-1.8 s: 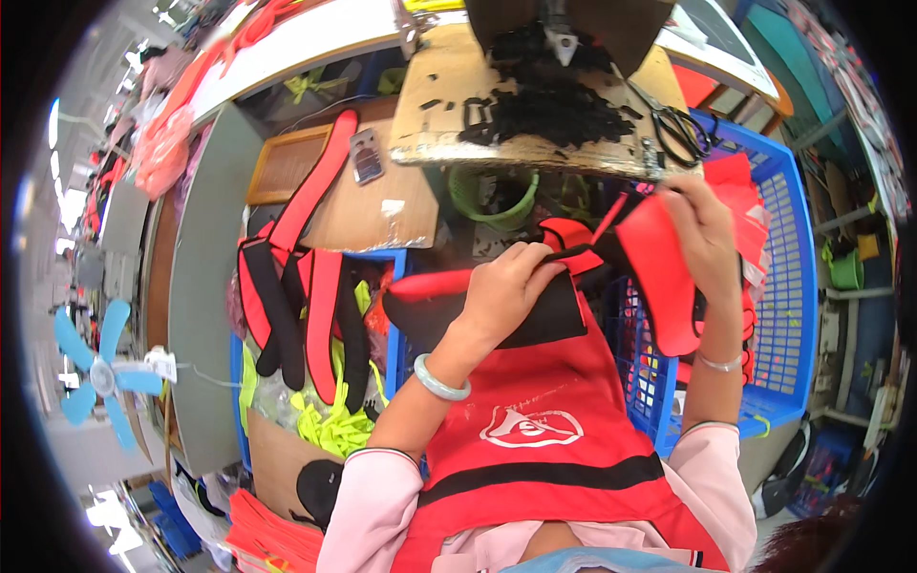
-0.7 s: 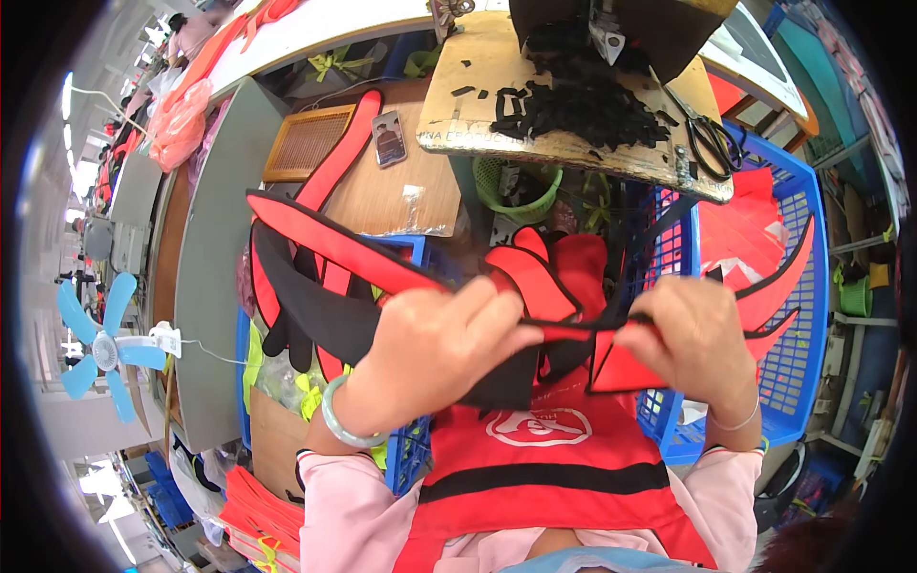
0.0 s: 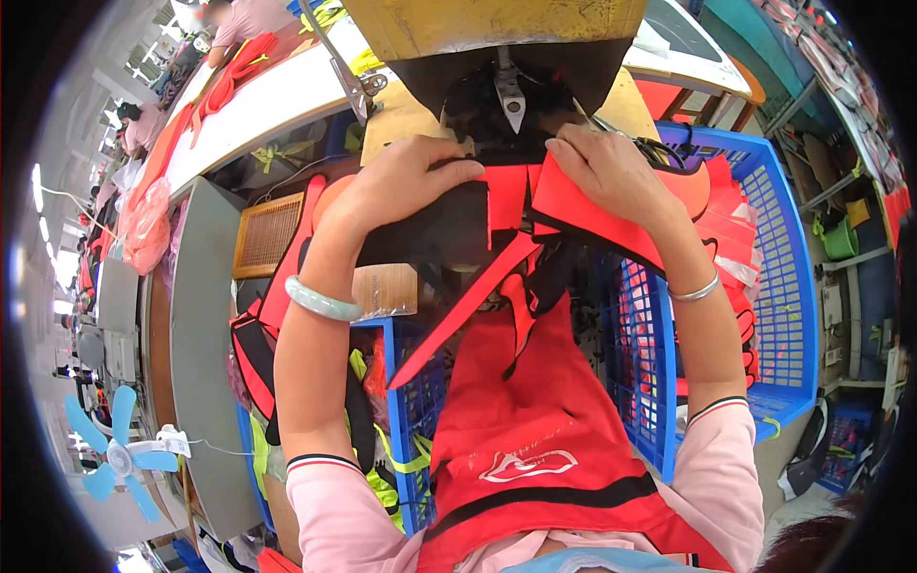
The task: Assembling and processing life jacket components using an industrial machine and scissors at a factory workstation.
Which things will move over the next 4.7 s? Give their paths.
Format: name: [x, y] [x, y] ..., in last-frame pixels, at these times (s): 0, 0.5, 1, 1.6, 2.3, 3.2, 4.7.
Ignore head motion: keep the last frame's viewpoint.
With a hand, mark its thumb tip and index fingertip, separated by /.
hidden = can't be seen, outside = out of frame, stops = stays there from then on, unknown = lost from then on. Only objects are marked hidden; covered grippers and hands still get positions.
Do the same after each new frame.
red and black padded strip: [609, 212] [600, 195] [668, 211] hidden hidden hidden hidden
red and black padded strip: [401, 236] [402, 203] [350, 206] [303, 363] [700, 407] [629, 423] [642, 196]
red and black padded strip: [351, 193] [492, 175] [424, 171] [391, 266] [715, 394] [649, 385] [561, 169]
red and black padded strip: [466, 308] [448, 265] [424, 262] [431, 333] [442, 412] [444, 395] [415, 196]
red and black padded strip: hidden hidden hidden hidden [504, 353] [504, 353] [543, 278]
left hand: [472, 170]/[457, 173] [463, 146]/[455, 154] [401, 147]/[394, 161] [518, 451]/[511, 438] [576, 449]/[580, 427] [524, 411]/[530, 388] [480, 156]/[466, 142]
right hand: [554, 147]/[574, 154] [540, 122]/[555, 131] [632, 131]/[643, 143] [453, 464]/[419, 394] [709, 425]/[701, 382] [569, 416]/[582, 396] [566, 139]/[572, 139]

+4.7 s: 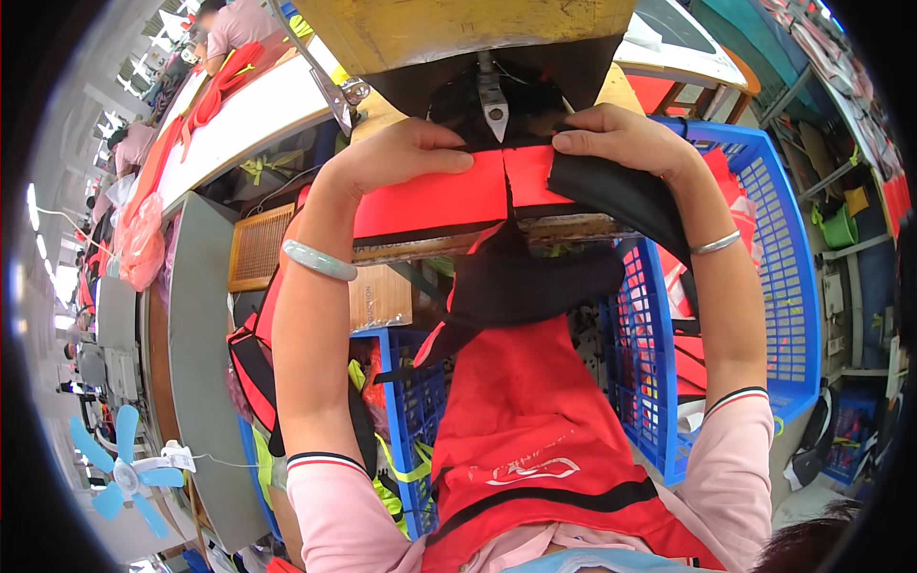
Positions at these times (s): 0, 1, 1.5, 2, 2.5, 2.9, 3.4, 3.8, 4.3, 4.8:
red and black padded strip: [401, 208] [371, 306] [486, 508] [336, 395] [348, 341] [416, 259] [434, 211] [429, 197] [373, 281] [484, 449]
red and black padded strip: [537, 286] [521, 344] [527, 396] [595, 371] [599, 303] [603, 240] [599, 198] [594, 182] [617, 230] [567, 362]
left hand: [466, 164]/[452, 149] [431, 294]/[443, 265] [441, 520]/[454, 459] [522, 380]/[501, 359] [508, 295]/[487, 276] [489, 206]/[476, 189] [484, 162]/[475, 158] [477, 146]/[466, 142] [404, 218]/[411, 231] [502, 394]/[471, 350]
right hand: [556, 144]/[562, 142] [630, 286]/[622, 264] [490, 477]/[493, 460] [567, 358]/[570, 347] [567, 266]/[577, 254] [553, 188]/[562, 184] [542, 145]/[556, 147] [534, 129]/[552, 133] [588, 176]/[593, 176] [502, 376]/[510, 366]

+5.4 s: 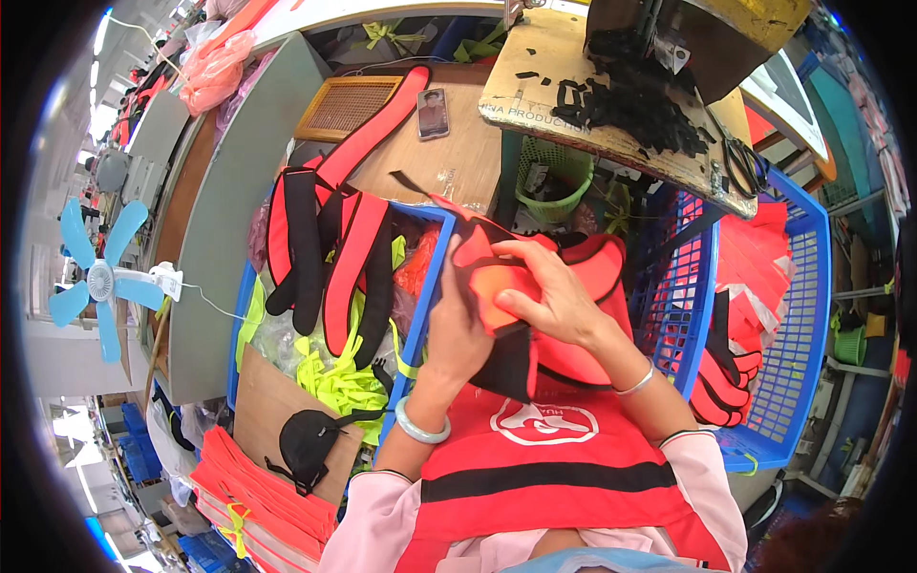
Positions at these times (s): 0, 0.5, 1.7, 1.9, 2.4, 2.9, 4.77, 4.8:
red and black padded strip: [499, 365] [288, 300] [533, 82] [534, 78] [531, 70] [449, 76] [563, 187] [570, 182]
red and black padded strip: [552, 294] [574, 258] [728, 164] [728, 159] [729, 151] [787, 235] hidden hidden
red and black padded strip: hidden [367, 212] [560, 103] [559, 101] [562, 94] [511, 87] [743, 230] [743, 223]
red and black padded strip: hidden [425, 172] [595, 205] [598, 202] [607, 200] [594, 199] [584, 278] [582, 277]
left hand: [490, 294]/[454, 238] [335, 231]/[355, 200] [614, 90]/[590, 87] [611, 84]/[592, 86] [608, 75]/[590, 77] [531, 64]/[529, 70] [620, 125]/[612, 129] [627, 119]/[619, 122]
right hand: [499, 298]/[504, 254] [450, 254]/[478, 223] [693, 131]/[704, 124] [694, 124]/[704, 122] [698, 115]/[705, 114] [775, 216]/[789, 225] [666, 157]/[682, 162] [672, 152]/[688, 157]

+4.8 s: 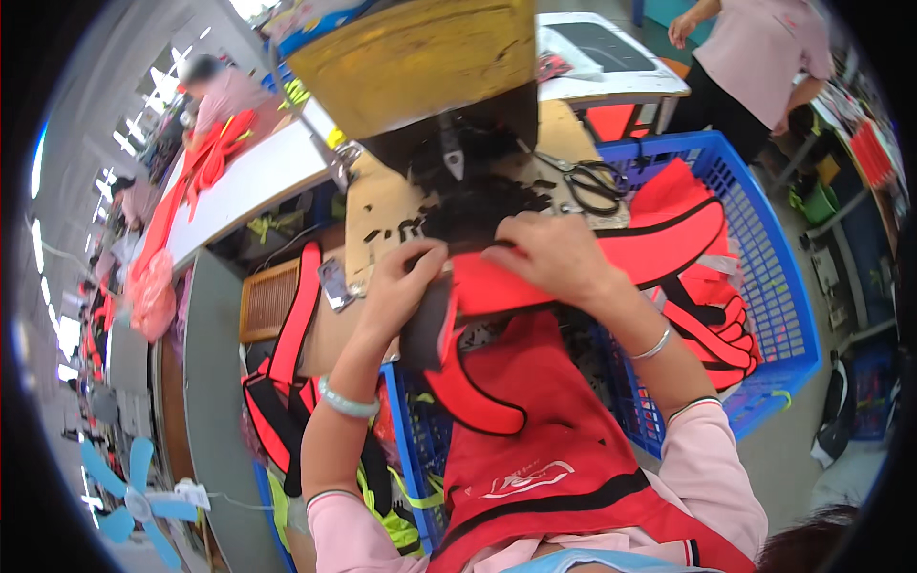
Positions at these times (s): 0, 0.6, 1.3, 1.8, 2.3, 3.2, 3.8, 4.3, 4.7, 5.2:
red and black padded strip: [426, 332] [419, 257] [413, 236] [443, 387] [431, 461] [388, 326] [375, 265] [367, 247] [307, 329] [437, 482]
red and black padded strip: [595, 262] [571, 218] [556, 199] [574, 260] [632, 339] [580, 249] [544, 215] [538, 194] [611, 234] [504, 430]
red and black padded strip: [470, 401] [465, 340] [461, 319] [515, 355] [488, 396] [433, 283] [426, 239] [421, 222] [361, 282] [560, 372]
left hand: [441, 252]/[443, 252] [444, 201]/[451, 211] [433, 179]/[440, 190] [492, 310]/[500, 312] [505, 391]/[483, 371] [451, 268]/[427, 253] [437, 209]/[419, 214] [426, 191]/[413, 208] [349, 247]/[331, 267] [396, 352]/[436, 363]
right hand: [491, 254]/[513, 242] [503, 199]/[520, 194] [497, 172]/[516, 171] [536, 223]/[547, 224] [556, 356]/[545, 299] [529, 249]/[524, 232] [499, 205]/[502, 190] [492, 185]/[495, 175] [584, 212]/[583, 205] [436, 415]/[439, 381]

